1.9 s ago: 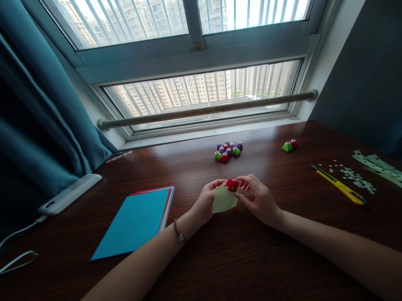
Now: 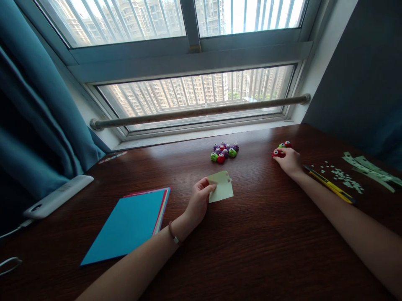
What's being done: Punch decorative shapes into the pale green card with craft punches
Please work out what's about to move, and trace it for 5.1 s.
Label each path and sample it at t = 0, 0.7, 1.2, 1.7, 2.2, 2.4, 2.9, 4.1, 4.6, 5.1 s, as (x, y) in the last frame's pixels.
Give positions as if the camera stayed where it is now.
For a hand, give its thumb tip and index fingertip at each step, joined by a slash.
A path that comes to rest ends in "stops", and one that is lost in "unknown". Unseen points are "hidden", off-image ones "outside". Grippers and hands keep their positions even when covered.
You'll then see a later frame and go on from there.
pale green card: (220, 186) (224, 188) (225, 188) (221, 185) (226, 187) (225, 187) (222, 190) (241, 201) (236, 197) (235, 204)
left hand: (217, 185)/(218, 180) (220, 186)/(221, 182) (223, 187)/(220, 179) (233, 200)/(234, 197) (230, 198)/(233, 202) (229, 198)/(235, 202) (230, 198)/(233, 204) (234, 214)/(236, 216) (239, 217)/(239, 215) (233, 205)/(234, 196)
right hand: (275, 156)/(275, 151) (263, 156)/(262, 151) (237, 184)/(233, 185) (235, 193)/(233, 195) (235, 200)/(232, 199) (236, 199)/(234, 199) (234, 196)/(235, 198) unknown

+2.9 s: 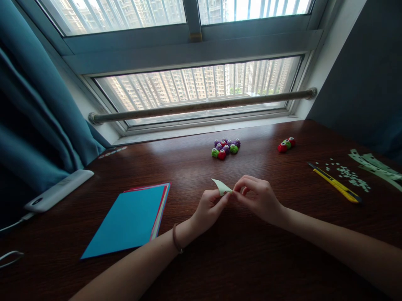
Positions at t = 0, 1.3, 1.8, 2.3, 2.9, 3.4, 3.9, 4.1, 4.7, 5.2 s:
pale green card: (222, 187) (242, 198) (237, 194) (236, 201) (233, 202) (225, 187) (226, 185) (227, 187) stops
red craft punch: (222, 155) (222, 155) (222, 155) (222, 155) (222, 155) (230, 159) (247, 183) (244, 183) (245, 185) (242, 188)
left hand: (231, 195)/(234, 202) (235, 212)/(237, 213) (240, 215)/(240, 212) (234, 202)/(235, 193) (232, 198)/(225, 199) (224, 183)/(224, 191) (223, 182)/(224, 185) (225, 185)/(225, 189) (227, 186)/(223, 194) (227, 186)/(228, 187)

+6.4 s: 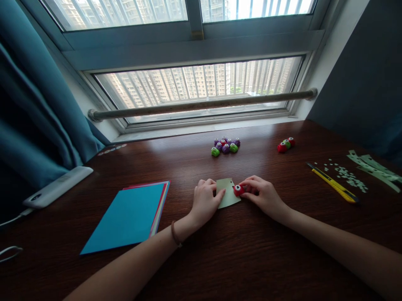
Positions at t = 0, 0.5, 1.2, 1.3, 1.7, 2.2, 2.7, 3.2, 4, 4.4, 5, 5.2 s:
pale green card: (227, 192) (228, 194) (226, 193) (226, 193) (225, 192) (225, 185) (226, 185) (230, 189) (226, 184) stops
red craft punch: (239, 190) (238, 192) (238, 192) (238, 192) (236, 193) (237, 194) (238, 195) (241, 187) (246, 179) (253, 169) (281, 154) (280, 147)
left hand: (224, 189)/(222, 194) (226, 191)/(224, 197) (227, 192)/(218, 180) (226, 191)/(220, 176) (241, 210)/(240, 189) (240, 206)/(239, 190) (236, 201)/(240, 192) (232, 201)/(226, 178) (228, 185)/(228, 189) (225, 183)/(227, 187) (228, 184)/(227, 190) (228, 184)/(227, 190)
right hand: (243, 194)/(239, 189) (241, 196)/(238, 191) (241, 197)/(239, 191) (240, 197)/(238, 188) (243, 200)/(233, 185) (246, 205)/(232, 187) (247, 199)/(231, 187) (245, 191)/(238, 185) (249, 185)/(246, 177) (252, 173)/(251, 166) (279, 157)/(281, 151) (280, 155)/(285, 146)

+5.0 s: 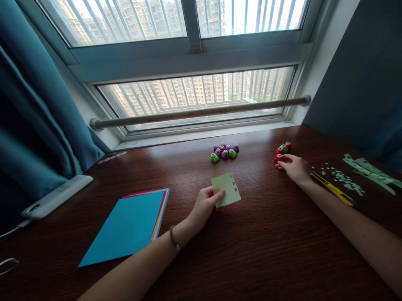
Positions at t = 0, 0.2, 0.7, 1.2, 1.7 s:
pale green card: (226, 190) (226, 190) (230, 193) (230, 199) (229, 197)
red craft punch: (279, 159) (278, 152) (277, 148) stops
left hand: (227, 191)/(227, 196) (227, 190)/(227, 196) (231, 194)/(234, 196) (235, 202)/(236, 200) (233, 200)/(234, 197)
right hand: (277, 162)/(279, 156) (278, 160)/(282, 151) (243, 197)/(237, 196) (242, 200)/(240, 203) (245, 190)/(246, 195)

